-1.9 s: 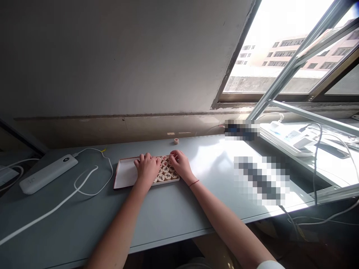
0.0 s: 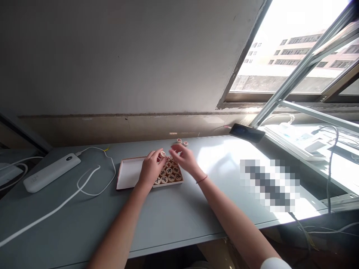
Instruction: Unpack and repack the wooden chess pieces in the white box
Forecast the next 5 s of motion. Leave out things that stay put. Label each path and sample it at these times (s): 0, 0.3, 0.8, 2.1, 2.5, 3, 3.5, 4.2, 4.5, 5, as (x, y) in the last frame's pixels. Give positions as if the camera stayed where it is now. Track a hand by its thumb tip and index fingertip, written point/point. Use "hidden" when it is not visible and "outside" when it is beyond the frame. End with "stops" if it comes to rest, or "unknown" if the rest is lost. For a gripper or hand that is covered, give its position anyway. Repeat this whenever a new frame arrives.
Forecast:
round wooden chess piece: (162, 154) (163, 153) (187, 142) (186, 139) stops
round wooden chess piece: hidden hidden hidden hidden hidden (176, 155) (195, 149) (193, 151) (191, 150) (192, 147)
round wooden chess piece: hidden hidden hidden hidden hidden (167, 152) (160, 149) (186, 146) (191, 147) (192, 145)
left hand: (164, 157)/(165, 149) (164, 157)/(166, 148) (177, 145)/(179, 138) (167, 154)/(162, 163) (169, 157)/(166, 161) (172, 150)/(169, 151) (165, 151)/(161, 145) (167, 156)/(165, 148) (155, 158)/(155, 154) (154, 159)/(155, 158)
right hand: (173, 150)/(172, 150) (165, 154)/(164, 151) (188, 145)/(187, 143) (173, 151)/(175, 156) (174, 151)/(177, 160) (173, 157)/(170, 152) (191, 147)/(190, 147) (183, 149)/(181, 145) (191, 149)/(187, 145) (191, 147)/(189, 143)

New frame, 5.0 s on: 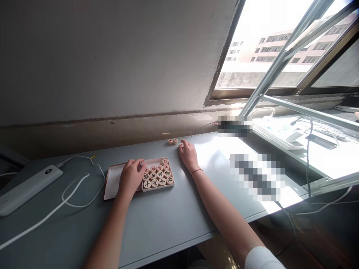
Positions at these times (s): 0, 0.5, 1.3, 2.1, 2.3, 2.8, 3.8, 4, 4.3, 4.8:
round wooden chess piece: hidden hidden hidden hidden (166, 156) (179, 150) (182, 153) (182, 153) (183, 155) (188, 145)
round wooden chess piece: hidden hidden hidden (159, 157) (158, 155) (149, 153) (187, 145) (184, 150) (184, 152) (188, 142)
left hand: (144, 164)/(144, 162) (142, 165)/(145, 162) (140, 166)/(144, 163) (164, 157)/(163, 158) (163, 154)/(161, 155) (152, 154)/(148, 149) (157, 160)/(157, 152) (152, 160)/(153, 154) (147, 159)/(149, 156) (147, 160)/(150, 157)
right hand: (181, 147)/(179, 143) (186, 146)/(184, 145) (182, 143)/(181, 139) (169, 154)/(166, 154) (164, 160)/(161, 154) (177, 151)/(176, 151) (185, 145)/(185, 144) (186, 149)/(186, 150) (184, 153)/(182, 152) (188, 144)/(187, 143)

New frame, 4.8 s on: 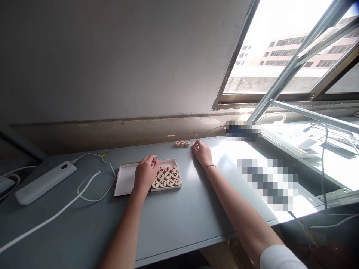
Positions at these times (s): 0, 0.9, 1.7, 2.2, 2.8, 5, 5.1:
left hand: (156, 161)/(158, 158) (149, 162)/(153, 163) (155, 170)/(154, 174) (159, 165)/(159, 165) (158, 160)/(159, 155) unknown
right hand: (195, 147)/(194, 146) (188, 149)/(186, 149) (172, 158)/(170, 162) (169, 160)/(168, 155) (177, 156)/(176, 151) (179, 154)/(176, 149) (180, 153)/(176, 148)

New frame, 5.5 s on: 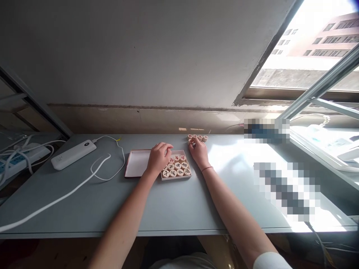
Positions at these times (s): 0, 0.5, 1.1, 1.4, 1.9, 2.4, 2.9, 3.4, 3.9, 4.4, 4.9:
round wooden chess piece: hidden hidden hidden hidden (180, 151) (199, 144) (199, 144) stops
round wooden chess piece: hidden hidden hidden hidden (171, 150) (173, 148) (195, 141) stops
left hand: (168, 147)/(173, 148) (170, 157)/(170, 162) (170, 159)/(170, 165) (172, 158)/(172, 161) (174, 147)/(174, 147) (176, 152)/(175, 146) (177, 156)/(176, 146) (174, 154)/(177, 148) (174, 156)/(178, 153) (175, 158)/(175, 163) (177, 152)/(176, 153)
right hand: (192, 144)/(190, 142) (187, 147)/(185, 145) (178, 156)/(176, 161) (179, 154)/(176, 156) (180, 152)/(176, 149) (196, 145)/(196, 147) (189, 144)/(191, 142) (197, 145)/(196, 143) (198, 144)/(197, 143) (188, 150)/(187, 153) (182, 154)/(179, 148)

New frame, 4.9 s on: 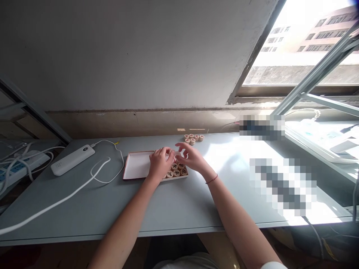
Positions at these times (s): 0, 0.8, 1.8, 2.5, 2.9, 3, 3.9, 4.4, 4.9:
round wooden chess piece: (169, 153) (171, 149) (201, 145) (198, 140) stops
round wooden chess piece: hidden hidden hidden hidden hidden hidden (196, 144) (204, 145) (204, 145)
round wooden chess piece: hidden hidden hidden hidden hidden hidden (169, 146) (172, 149) (180, 147)
left hand: (173, 153)/(172, 154) (174, 154)/(173, 147) (172, 155)/(174, 149) (173, 156)/(175, 153) (175, 157)/(176, 162) (176, 158)/(176, 163) (171, 148)/(170, 146) (174, 153)/(173, 147) (175, 156)/(176, 148)
right hand: (178, 155)/(175, 149) (191, 145)/(191, 143) (200, 148)/(199, 146) (199, 144)/(199, 143) (191, 146)/(190, 150) (185, 150)/(185, 155) (192, 145)/(192, 138) (202, 143)/(201, 142) (181, 148)/(180, 146)

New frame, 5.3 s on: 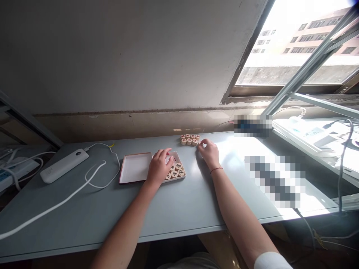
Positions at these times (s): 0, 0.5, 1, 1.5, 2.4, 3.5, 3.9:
round wooden chess piece: hidden hidden (158, 170) (159, 169) (157, 150) (188, 147) (186, 145)
left hand: (170, 157)/(172, 150) (169, 157)/(171, 151) (155, 157)/(160, 159) (162, 166)/(160, 172) (161, 149)/(158, 149) (154, 161)/(158, 155) (153, 160)/(159, 155)
right hand: (201, 145)/(200, 145) (200, 144)/(200, 143) (183, 149)/(181, 151) (179, 157)/(176, 159) (182, 149)/(181, 145) (188, 149)/(187, 148) (186, 149)/(184, 146)

